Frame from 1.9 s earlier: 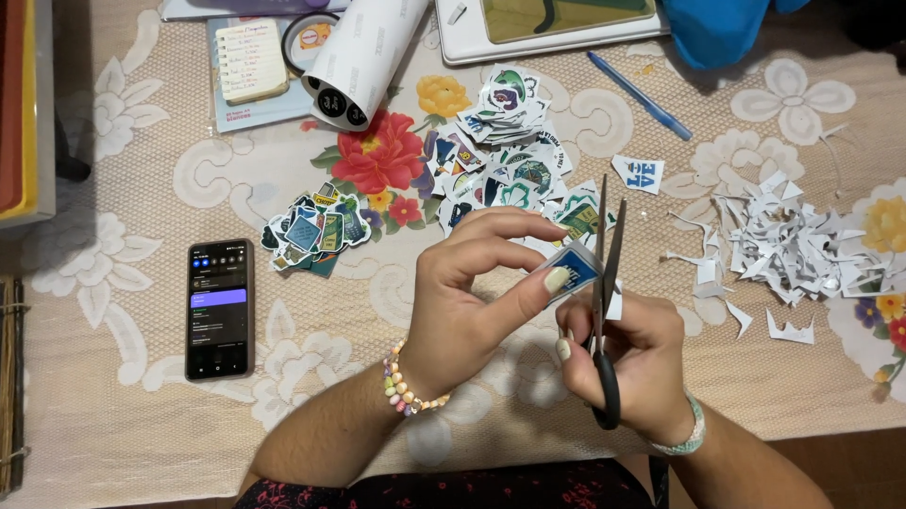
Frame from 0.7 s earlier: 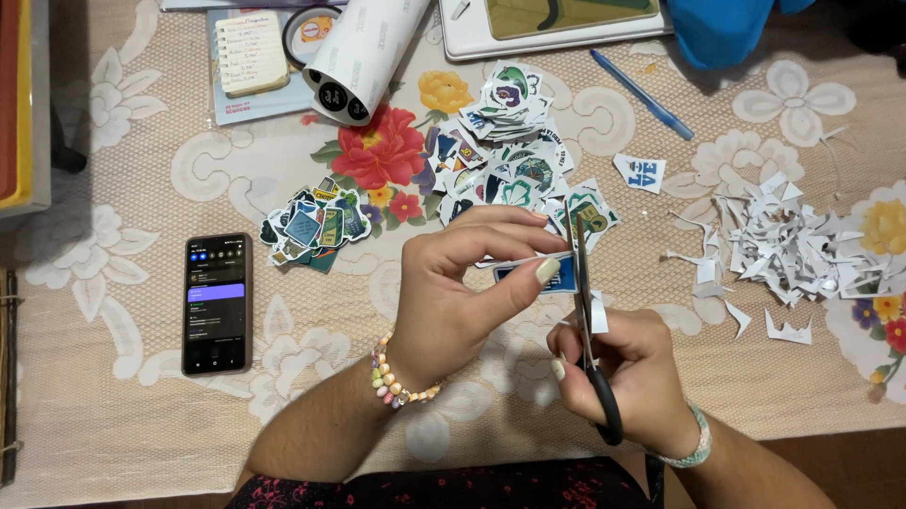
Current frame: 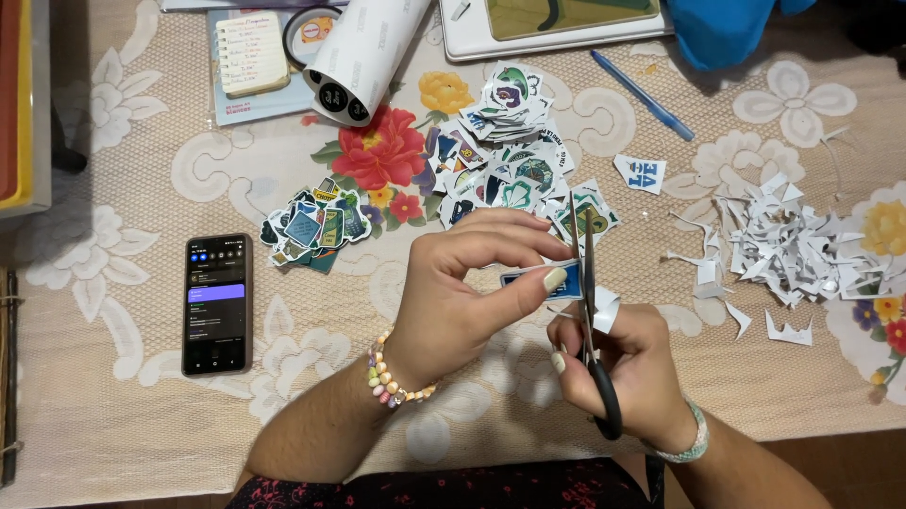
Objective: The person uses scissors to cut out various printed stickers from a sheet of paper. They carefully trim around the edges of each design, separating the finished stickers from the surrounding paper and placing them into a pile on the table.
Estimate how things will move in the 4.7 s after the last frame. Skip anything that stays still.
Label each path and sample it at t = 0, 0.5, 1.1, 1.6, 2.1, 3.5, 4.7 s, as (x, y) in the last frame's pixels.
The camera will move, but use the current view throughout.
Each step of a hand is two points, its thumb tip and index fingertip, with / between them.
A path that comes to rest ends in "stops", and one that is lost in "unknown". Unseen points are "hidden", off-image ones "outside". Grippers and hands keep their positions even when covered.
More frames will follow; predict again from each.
black-handled scissors: (589, 325) (591, 326) (606, 331) (607, 330) (794, 274) (684, 265) (588, 295)
blue ANTI SOCIAL sticker: (548, 281) (554, 289) (574, 308) (578, 314) (564, 311) (584, 271) (551, 260)
white paper offcut: (604, 310) (610, 315) (631, 327) (634, 334) hidden hidden hidden
left hand: (554, 277)/(549, 278) (561, 284)/(559, 284) (581, 305)/(574, 304) (582, 312)/(578, 311) (571, 306)/(560, 312) (585, 298)/(576, 271) (552, 278)/(541, 283)
right hand: (551, 350)/(575, 361) (555, 352)/(575, 364) (570, 354)/(587, 367) (570, 350)/(585, 365) (833, 271)/(731, 193) (607, 276)/(633, 263) (534, 325)/(563, 332)

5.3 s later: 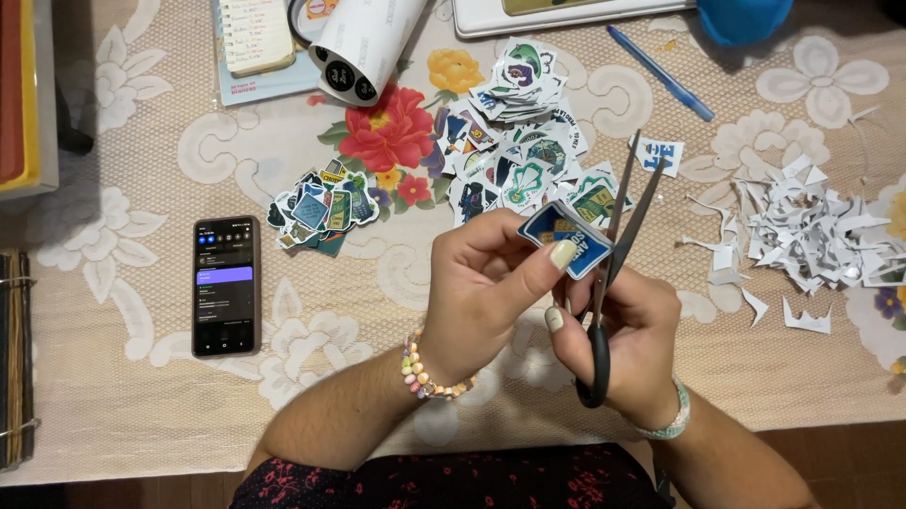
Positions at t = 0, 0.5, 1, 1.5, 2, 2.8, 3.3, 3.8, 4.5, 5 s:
black-handled scissors: (603, 283) (589, 298) (582, 304) (584, 303) (587, 302) (582, 304) (585, 309) (584, 304) (589, 299) (592, 297)
blue ANTI SOCIAL sticker: (565, 238) (561, 233) (562, 235) (571, 244) (571, 244) (557, 255) (563, 274) (562, 270) (570, 279) (574, 283)
left hand: (566, 257)/(553, 258) (554, 247)/(538, 248) (554, 245)/(549, 247) (561, 252)/(551, 259) (562, 252)/(553, 259) (554, 246)/(557, 227) (566, 248)/(566, 251) (564, 245)/(564, 248) (573, 256)/(572, 258) (576, 259)/(575, 261)
right hand: (551, 309)/(578, 322) (547, 331)/(571, 341) (546, 342)/(568, 349) (550, 337)/(571, 346) (547, 337)/(574, 347) (544, 341)/(569, 354) (547, 338)/(571, 347) (546, 336)/(568, 345) (549, 327)/(562, 334) (550, 326)/(567, 336)

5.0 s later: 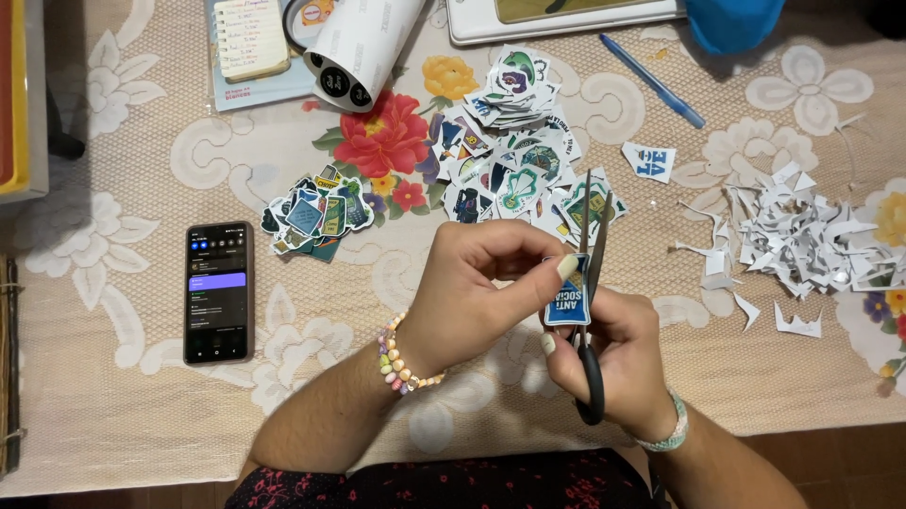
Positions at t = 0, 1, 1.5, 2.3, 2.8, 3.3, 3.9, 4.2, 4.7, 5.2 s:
black-handled scissors: (586, 304) (591, 297) (595, 301) (591, 304) (589, 307) (582, 316) (809, 263) (683, 267) (580, 295) (515, 298)
blue ANTI SOCIAL sticker: (568, 290) (575, 291) (578, 298) (565, 294) (559, 286) (566, 270) (498, 208) (328, 190) (325, 214) (326, 226)
left hand: (569, 266)/(569, 268) (574, 264)/(575, 271) (576, 271)/(579, 270) (573, 269)/(573, 268) (568, 264)/(563, 262) (567, 259)/(561, 257) (482, 203)/(483, 196) (330, 181)/(328, 173) (322, 213)/(322, 198) (484, 315)/(484, 311)
right hand: (544, 333)/(561, 343) (555, 331)/(556, 332) (556, 333)/(565, 337) (551, 331)/(574, 351) (558, 343)/(573, 351) (556, 352)/(569, 360) (756, 266)/(758, 282) (637, 299)/(653, 252) (556, 328)/(563, 305) (535, 317)/(529, 307)

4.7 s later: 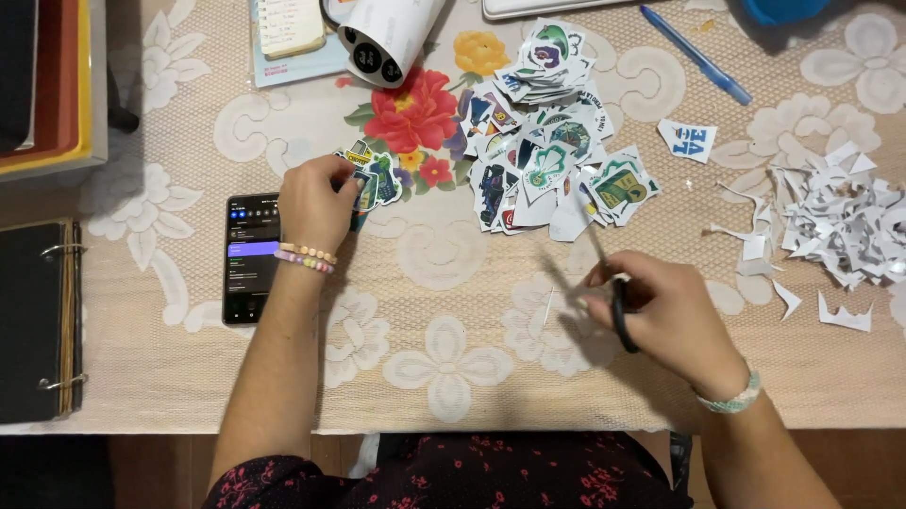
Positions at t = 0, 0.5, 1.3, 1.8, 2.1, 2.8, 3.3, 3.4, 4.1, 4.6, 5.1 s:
black-handled scissors: (607, 271) (541, 274) (795, 128) (725, 110) (777, 119) (721, 178) (696, 193) (700, 191) (603, 288) (602, 278) (601, 274)
white sticker with blue LOVE lettering: (688, 140) (688, 140) (688, 140) (688, 139) (695, 145) (596, 222) (577, 217) (582, 215) (589, 212) (583, 214) (581, 214)
left hand: (354, 185)/(354, 170) (508, 289)/(508, 286) (500, 281)/(498, 281) (490, 274)/(492, 273) (503, 263)/(505, 255) (603, 243)/(595, 244) (594, 232)/(596, 219) (580, 219)/(581, 216) (581, 210)/(578, 225) (580, 212)/(576, 234) (580, 211)/(567, 233)
right hand: (580, 304)/(589, 282) (560, 294)/(554, 284) (761, 178)/(777, 159) (710, 148)/(713, 135) (730, 151)/(747, 137) (644, 213)/(683, 196) (614, 224)/(657, 213) (617, 224)/(657, 213) (543, 321)/(575, 321) (540, 314)/(574, 318) (541, 307)/(582, 318)

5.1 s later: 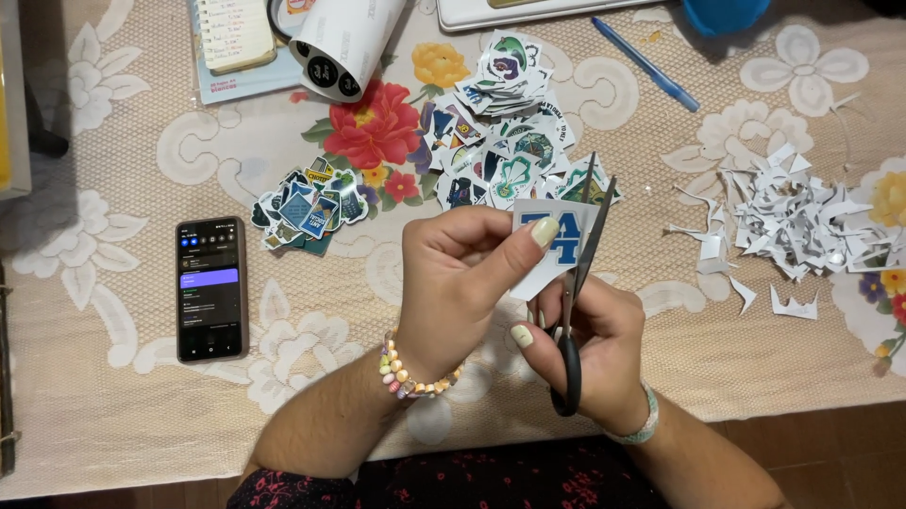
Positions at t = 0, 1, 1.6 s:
left hand: (547, 231)/(536, 252) (558, 241)/(549, 256) (562, 251)/(555, 258)

